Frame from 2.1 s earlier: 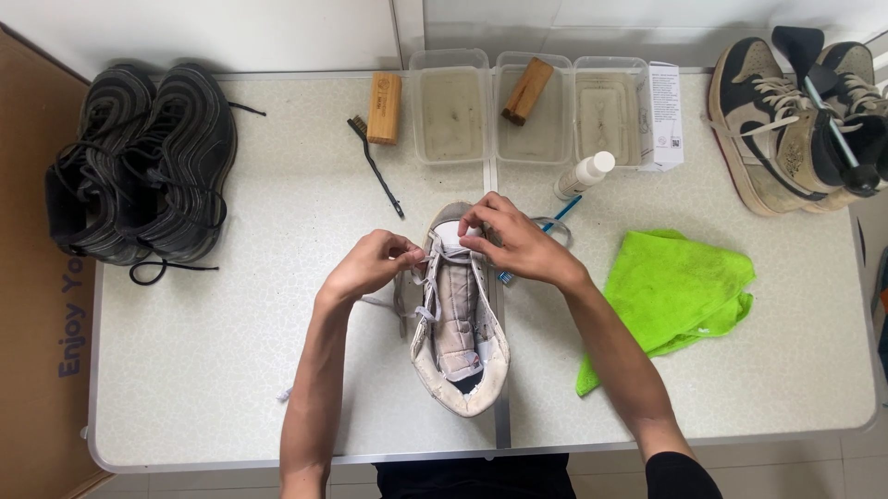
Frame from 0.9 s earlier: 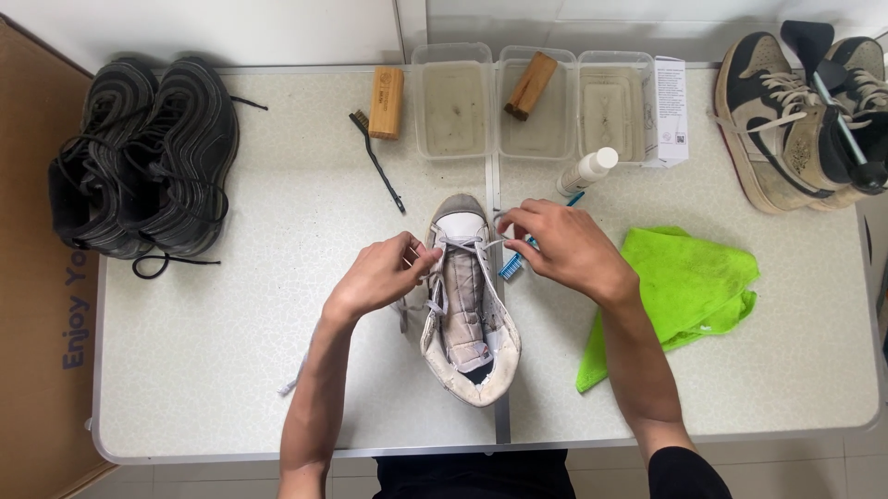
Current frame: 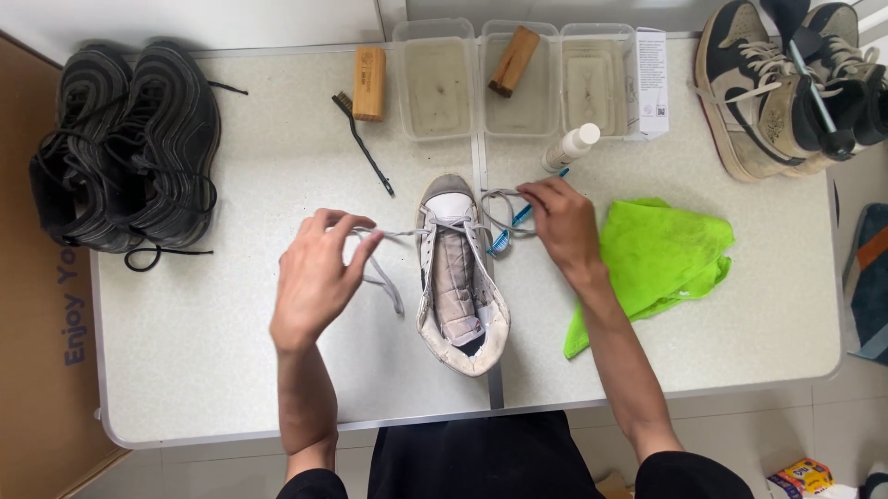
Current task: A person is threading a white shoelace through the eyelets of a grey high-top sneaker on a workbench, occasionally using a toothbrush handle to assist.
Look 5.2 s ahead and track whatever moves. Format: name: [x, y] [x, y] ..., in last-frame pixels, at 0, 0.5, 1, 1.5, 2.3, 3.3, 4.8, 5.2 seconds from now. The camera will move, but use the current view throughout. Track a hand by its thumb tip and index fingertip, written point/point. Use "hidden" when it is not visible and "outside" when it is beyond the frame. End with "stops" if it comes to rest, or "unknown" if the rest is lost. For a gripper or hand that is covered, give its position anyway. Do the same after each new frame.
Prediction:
greyish-white shoelace: [444, 229] [453, 228] [449, 230] [428, 237] [428, 235] [403, 251] [385, 224] [325, 246]
left hand: [380, 237]/[372, 236] [442, 257]/[427, 243] [426, 254]/[428, 242] [422, 255]/[424, 238] [421, 251]/[425, 242] [398, 253]/[404, 244] [374, 180]/[390, 189] [205, 201]/[247, 216]
right hand: [526, 193]/[518, 188] [519, 192]/[514, 183] [538, 213]/[521, 191] [438, 243]/[430, 237] [434, 246]/[434, 228] [440, 257]/[435, 198] [448, 253]/[442, 198] [450, 252]/[438, 204]

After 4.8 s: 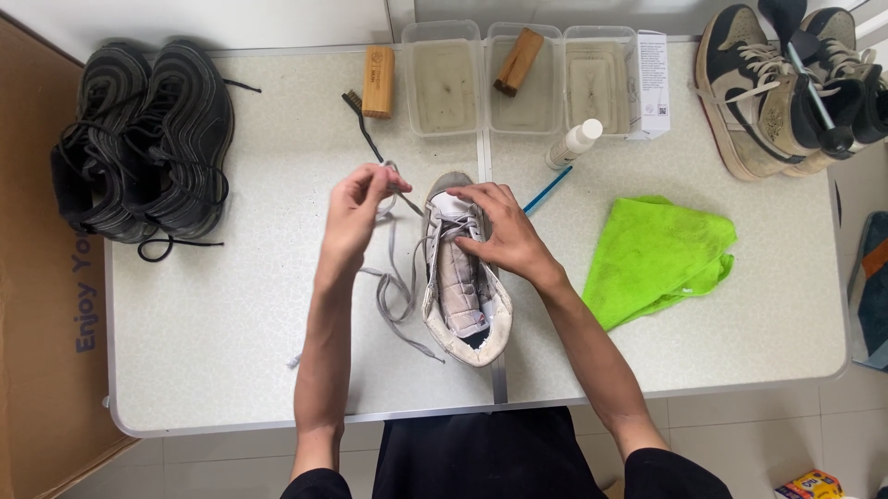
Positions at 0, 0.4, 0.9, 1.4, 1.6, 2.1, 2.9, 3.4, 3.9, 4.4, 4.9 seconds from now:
greyish-white shoelace: [395, 215] [338, 233] [408, 234] [415, 225] [442, 238] [412, 223] [446, 216] [464, 222] [398, 240] stops
left hand: [385, 171]/[401, 181] [225, 184]/[264, 201] [378, 231]/[382, 253] [353, 195]/[350, 192] [444, 250]/[463, 209] [522, 302]/[536, 301] [428, 198]/[440, 179] [451, 210]/[457, 201] [470, 237]/[469, 226] [474, 238]/[471, 220] [467, 244]/[471, 233]
right hand: [456, 245]/[450, 191] [458, 245]/[446, 197] [498, 153]/[477, 180] [462, 216]/[444, 239] [427, 258]/[447, 291] [435, 263]/[437, 247] [461, 241]/[470, 209] [478, 253]/[482, 225] [484, 247]/[483, 235] stops

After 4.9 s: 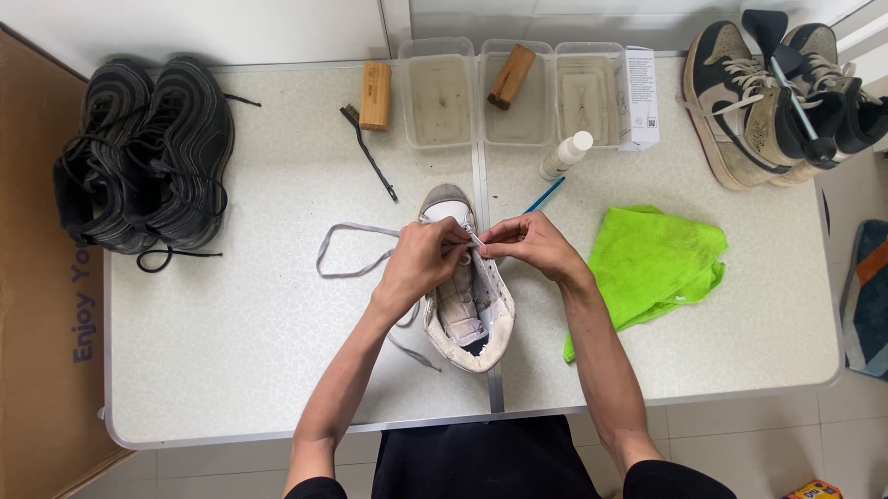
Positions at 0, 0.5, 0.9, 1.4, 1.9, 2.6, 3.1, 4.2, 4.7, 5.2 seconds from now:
greyish-white shoelace: [391, 248] [389, 249] [390, 250] [462, 239] [461, 235] [460, 245] [460, 243] [463, 245] [460, 246] [467, 242]
left hand: [461, 253]/[465, 242] [465, 249]/[471, 229] [467, 249]/[481, 214] [463, 250]/[468, 198] [450, 246]/[466, 215] [458, 247]/[458, 241] [461, 255]/[458, 249] [462, 252]/[463, 248] [462, 255]/[461, 251] [459, 245]/[468, 244]
right hand: [480, 255]/[477, 242] [479, 256]/[477, 241] [478, 255]/[477, 241] [464, 255]/[463, 225] [458, 240]/[463, 250] [462, 242]/[458, 233] [469, 238]/[460, 245] [463, 246]/[467, 254] [466, 241]/[461, 247] [468, 235]/[471, 241]

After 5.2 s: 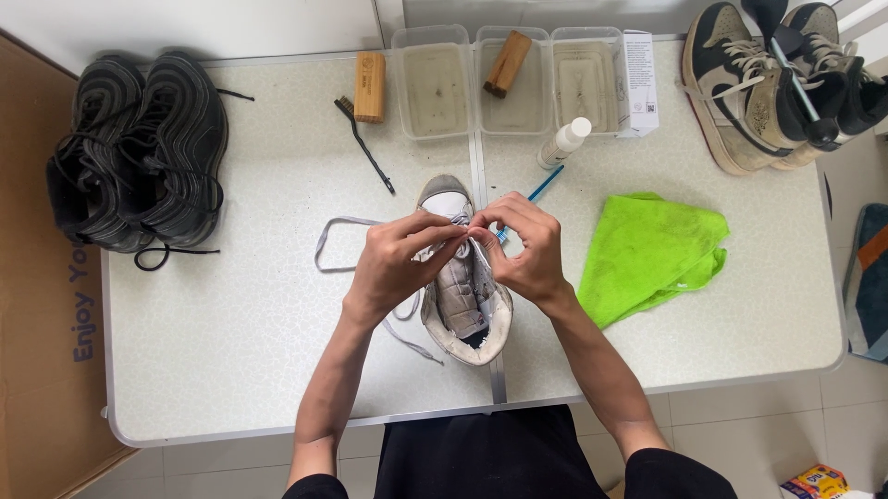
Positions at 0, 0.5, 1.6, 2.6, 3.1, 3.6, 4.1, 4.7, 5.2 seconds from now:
greyish-white shoelace: [465, 231] [459, 227] [388, 244] stops
left hand: [458, 235]/[466, 234] [462, 228]/[457, 227] [471, 239]/[464, 236] [464, 239]/[459, 213] [464, 241]/[462, 212] [462, 240]/[461, 210] [461, 242]/[466, 217] stops
right hand: [466, 224]/[469, 231] [465, 227]/[466, 224] [476, 241]/[474, 234] [473, 243]/[474, 236] [481, 237]/[475, 229] [474, 237]/[475, 232] [471, 234]/[476, 230] [480, 233]/[474, 223] [469, 230]/[472, 231]

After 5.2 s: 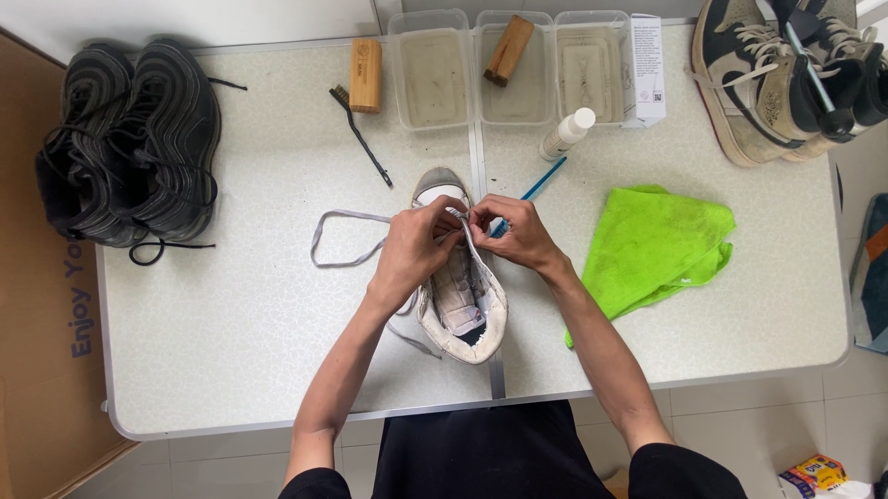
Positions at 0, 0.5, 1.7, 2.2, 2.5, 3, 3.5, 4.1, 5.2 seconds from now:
greyish-white shoelace: [383, 238] [382, 240] [384, 239] [347, 241] stops
left hand: [459, 240]/[466, 213] [462, 238]/[467, 196] [460, 229]/[471, 220] [451, 230]/[458, 228] [453, 229]/[459, 228] [448, 235]/[456, 231] [447, 232]/[458, 233] [456, 231]/[447, 237] [449, 231]/[448, 227]

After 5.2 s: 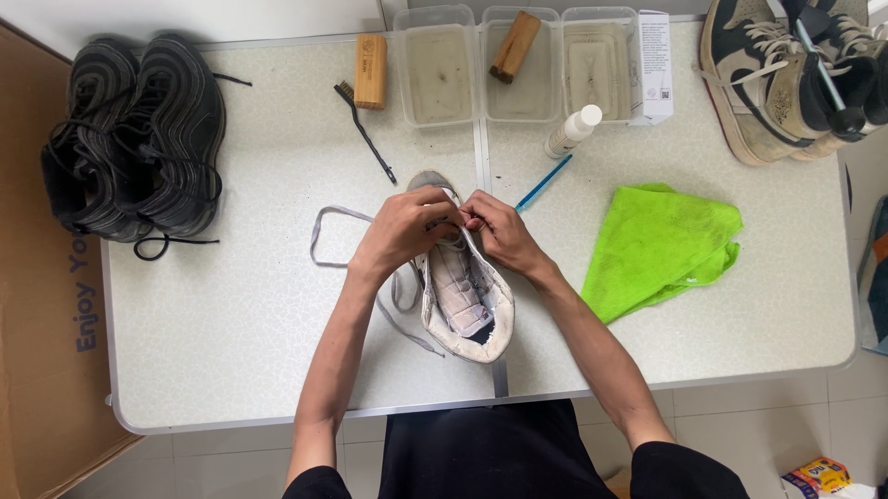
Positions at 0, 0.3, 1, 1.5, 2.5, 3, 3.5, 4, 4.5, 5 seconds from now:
greyish-white shoelace: [346, 238] [350, 239] [353, 239] [380, 241] [377, 233] [473, 226] [472, 222] [465, 218] [474, 222] [457, 216]
left hand: [454, 230]/[453, 226] [451, 218]/[455, 222] [449, 216]/[458, 220] [475, 234]/[461, 223] [513, 187]/[512, 181] [465, 239]/[425, 174] [441, 223]/[422, 173] [440, 242]/[393, 171] [437, 221]/[414, 208] [425, 221]/[423, 233]
right hand: [462, 215]/[462, 225] [465, 210]/[462, 226] [465, 212]/[467, 223] [496, 193]/[481, 193] [463, 228]/[469, 206] [655, 190]/[646, 197] [564, 243]/[562, 238] [519, 218]/[517, 217] [584, 198]/[585, 188] [494, 210]/[495, 220]

